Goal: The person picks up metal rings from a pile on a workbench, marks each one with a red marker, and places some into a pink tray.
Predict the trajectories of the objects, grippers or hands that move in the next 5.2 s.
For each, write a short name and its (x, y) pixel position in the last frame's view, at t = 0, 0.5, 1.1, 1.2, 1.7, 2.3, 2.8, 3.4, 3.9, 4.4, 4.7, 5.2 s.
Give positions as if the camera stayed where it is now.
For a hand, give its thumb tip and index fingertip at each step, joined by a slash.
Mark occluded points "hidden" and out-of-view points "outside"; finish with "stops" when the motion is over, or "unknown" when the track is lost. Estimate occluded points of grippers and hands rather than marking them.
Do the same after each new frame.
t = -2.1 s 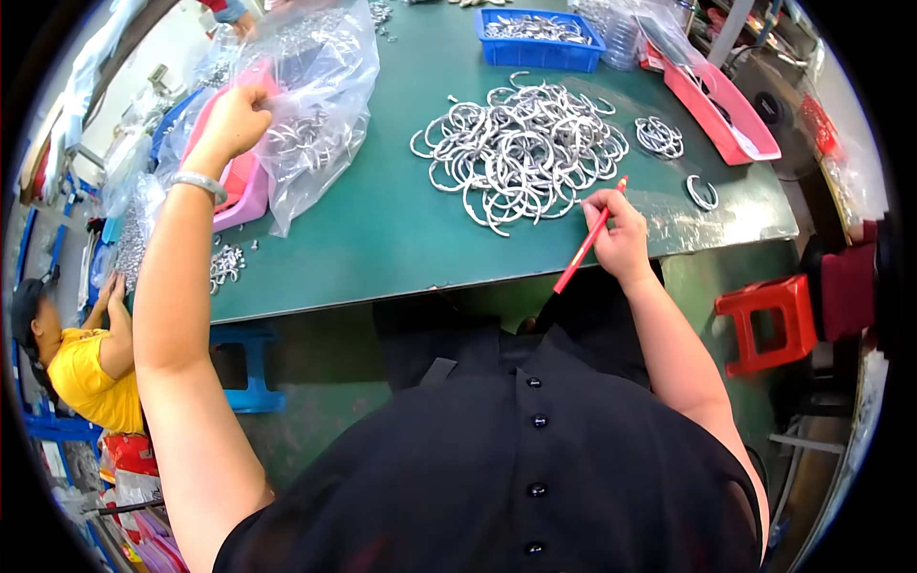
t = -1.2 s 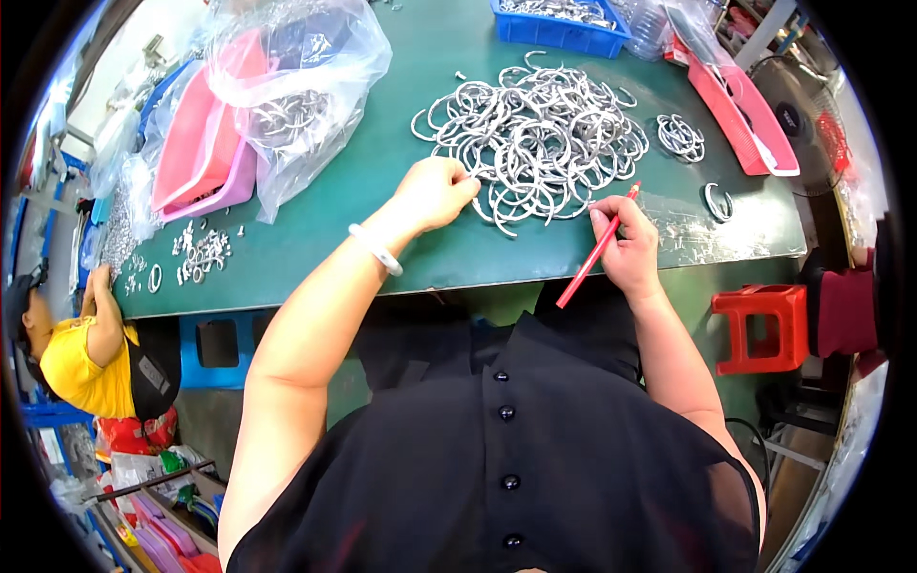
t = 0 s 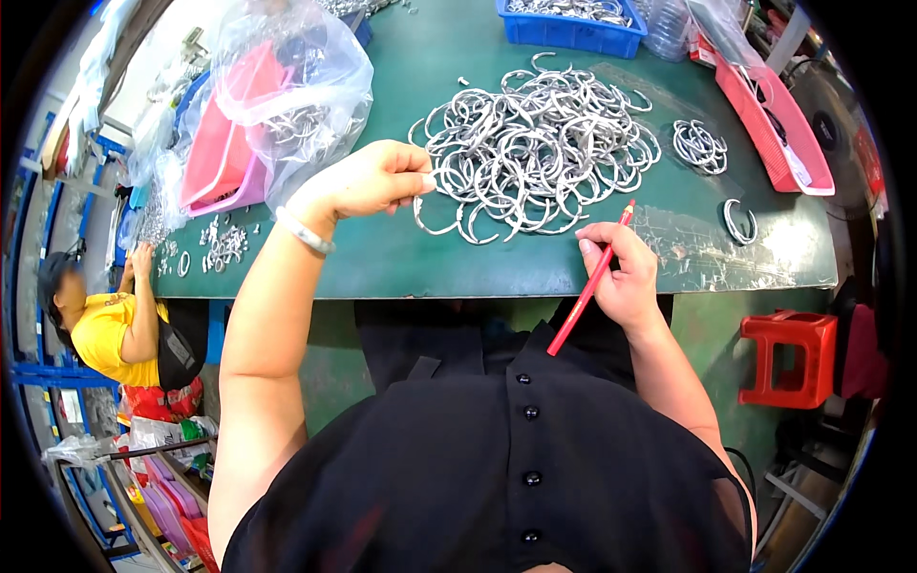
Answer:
red marking pencil: (593, 281) (597, 277) (593, 270) (593, 270) (592, 272) (595, 274) (596, 275) (593, 280) (594, 288) (572, 303) stops
open silver metal ring: (453, 175) (511, 227) (525, 244) (526, 244) (526, 247) (526, 248) (527, 250) (523, 248) (523, 247) (500, 251) stops
left hand: (431, 187)/(421, 194) (478, 226)/(489, 241) (486, 236)/(505, 258) (487, 238)/(506, 260) (487, 246)/(507, 266) (479, 242)/(507, 264) (494, 247)/(510, 263) (494, 258)/(505, 251) (487, 256)/(498, 240) (478, 235)/(498, 234) (483, 237)/(505, 240) (483, 239)/(512, 236)
right hand: (588, 242)/(591, 236) (562, 232)/(565, 221) (561, 228)/(564, 219) (560, 228)/(564, 220) (561, 231)/(564, 221) (562, 233)/(567, 225) (563, 234)/(566, 224) (563, 246)/(568, 227) (564, 253)/(572, 234) (536, 279)/(542, 256) stops

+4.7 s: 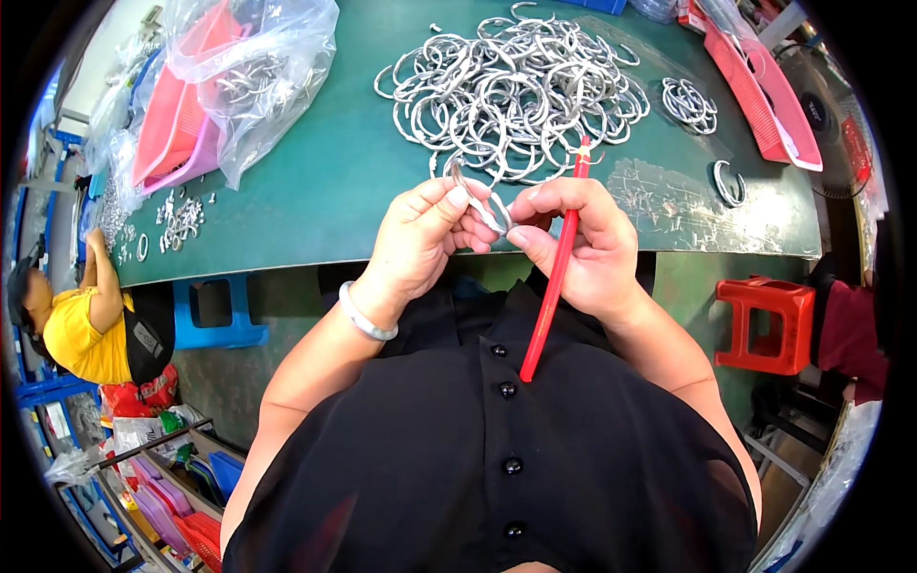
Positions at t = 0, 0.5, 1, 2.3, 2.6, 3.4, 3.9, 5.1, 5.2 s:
red marking pencil: (563, 259) (563, 259) (581, 252) (580, 255) (580, 255) (586, 252) (596, 234) (571, 234) (571, 234)
open silver metal ring: (481, 202) (484, 201) (486, 211) (483, 191) (489, 199) (486, 210) (517, 201) (527, 211) (528, 211)
left hand: (459, 187)/(484, 191) (459, 190)/(491, 187) (470, 194)/(490, 205) (434, 212)/(431, 172) (444, 207)/(442, 183) (452, 213)/(447, 195) (469, 228)/(472, 221) (501, 238)/(503, 228) (502, 239)/(504, 228)
right hand: (518, 232)/(531, 209) (515, 234)/(533, 210) (527, 210)/(542, 183) (536, 204)/(547, 194) (535, 205)/(549, 200) (532, 218)/(547, 208) (564, 186)/(565, 168) (552, 193)/(545, 181) (551, 195)/(544, 183)

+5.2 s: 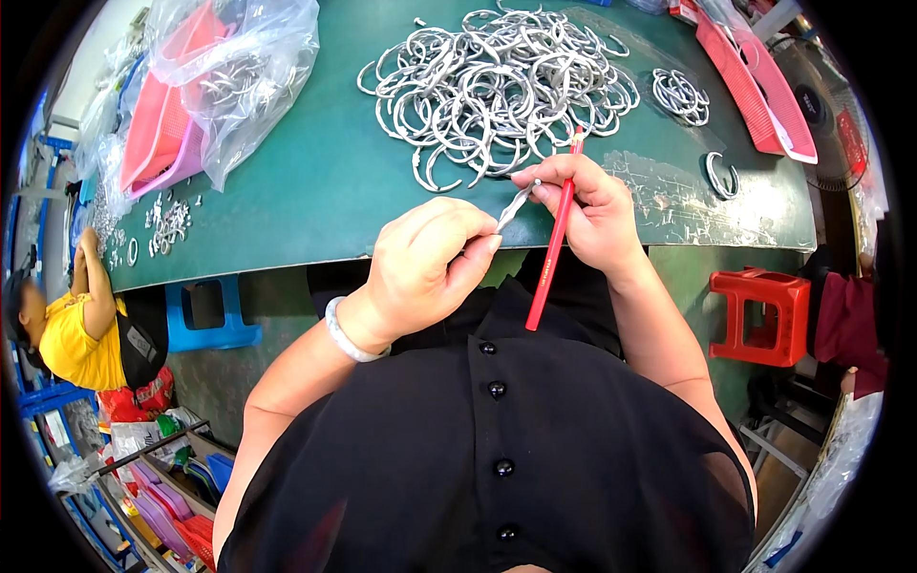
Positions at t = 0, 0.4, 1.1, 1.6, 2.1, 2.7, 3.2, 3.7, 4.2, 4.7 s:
red marking pencil: (559, 229) (579, 238) (737, 182) (565, 172) (497, 171) (527, 154) (531, 204) (546, 218) (553, 226) (551, 230)
open silver metal ring: (514, 206) (527, 215) (722, 178) hidden hidden hidden hidden hidden hidden hidden
open silver metal ring: hidden hidden hidden hidden (481, 128) (472, 124) (453, 163) (462, 172) (476, 176) (475, 178)
left hand: (487, 235)/(489, 225) (491, 228)/(495, 215) (447, 209)/(447, 203) (438, 201)/(443, 193) (425, 192)/(430, 185) (417, 184)/(432, 184) (417, 167)/(432, 181) (420, 170)/(437, 188) (437, 179)/(456, 185) (430, 182)/(455, 173)
right hand: (539, 189)/(531, 177) (567, 193)/(562, 181) (757, 189)/(760, 177) (555, 151)/(562, 138) (493, 144)/(508, 133) (507, 117)/(525, 112) (503, 184)/(514, 175) (516, 185)/(533, 166) (524, 190)/(544, 171) (520, 197)/(540, 179)

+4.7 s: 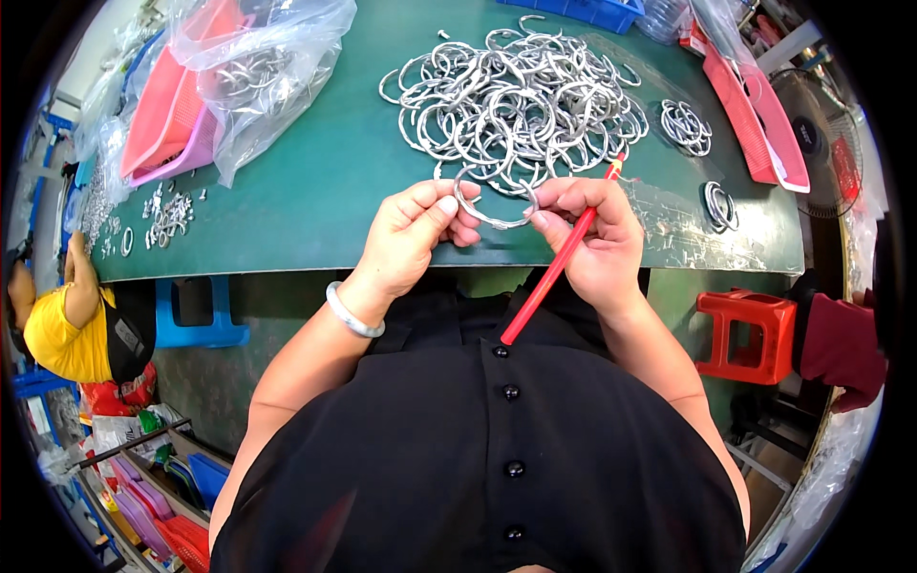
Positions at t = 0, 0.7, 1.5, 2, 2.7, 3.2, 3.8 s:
red marking pencil: (566, 251) (578, 260) (578, 268) (570, 265) (568, 255) stops
open silver metal ring: (496, 196) (515, 215) (490, 210) (485, 208) (430, 203) (411, 194) hidden
left hand: (451, 197)/(474, 189) (472, 225)/(485, 202) (452, 206)/(465, 180) (458, 201)/(478, 193) (458, 193)/(474, 204) (438, 174)/(456, 190) (171, 11)/(159, 13)
right hand: (539, 218)/(560, 203) (548, 221)/(566, 202) (540, 227)/(561, 223) (524, 233)/(545, 221) (535, 212)/(540, 200) (544, 209)/(549, 202) (542, 210)/(547, 205)

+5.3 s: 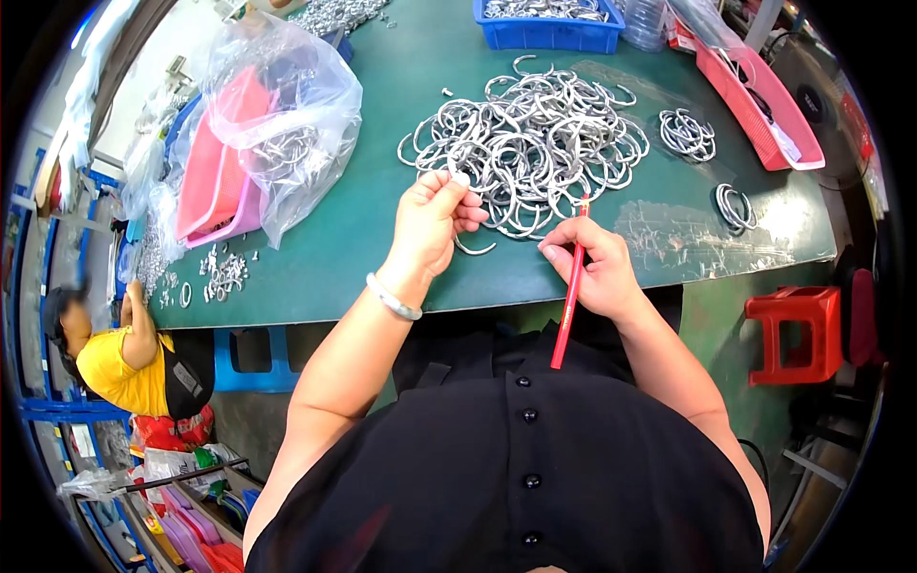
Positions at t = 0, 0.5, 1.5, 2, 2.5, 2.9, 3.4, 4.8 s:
red marking pencil: (573, 284) (575, 281) (586, 290) (601, 288) (608, 285) (604, 286) (582, 283) (596, 298)
open silver metal ring: (477, 169) (503, 190) (529, 227) (531, 243) (531, 248) (527, 242) (529, 241) (521, 251)
left hand: (464, 176)/(463, 183) (486, 188)/(482, 193) (526, 264)/(529, 253) (485, 241)/(505, 237) (492, 244)/(506, 250) (490, 242)/(502, 247) unknown
right hand: (551, 250)/(557, 247) (551, 250)/(557, 246) (555, 245)/(562, 239) (569, 244)/(571, 238) (569, 239)/(569, 234) (564, 249)/(566, 233) (553, 259)/(563, 225) (568, 254)/(567, 245)

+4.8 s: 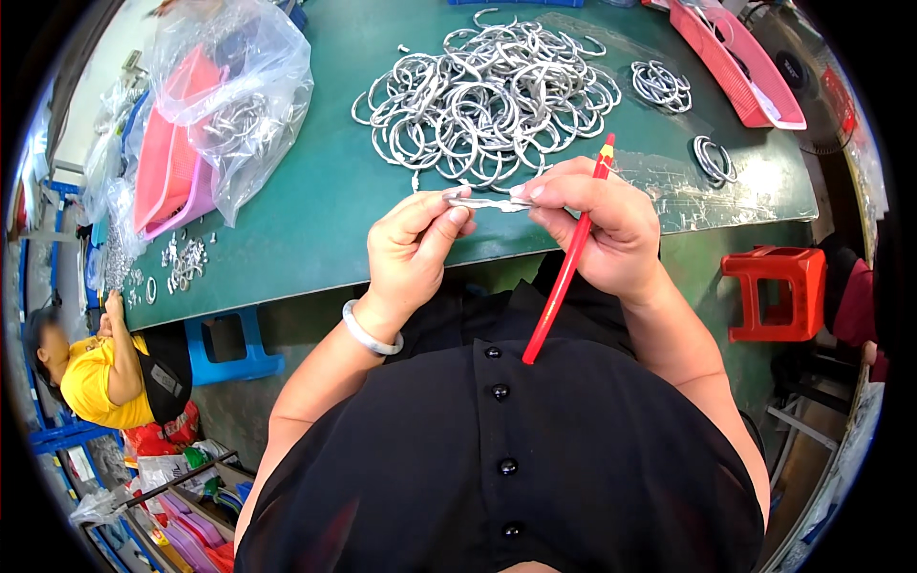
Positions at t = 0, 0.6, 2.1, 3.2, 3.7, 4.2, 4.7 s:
red marking pencil: (575, 249) (551, 246) (558, 214) stops
open silver metal ring: hidden hidden hidden hidden (417, 132) (399, 107) (414, 140)
left hand: (460, 212)/(467, 195) (468, 213)/(481, 204) (174, 64)/(162, 66) (400, 143)/(387, 156) (412, 119)/(405, 128) (375, 108)/(372, 119) (393, 154)/(396, 163)
right hand: (541, 203)/(540, 191) (519, 218)/(501, 194) (551, 186)/(551, 169) stops

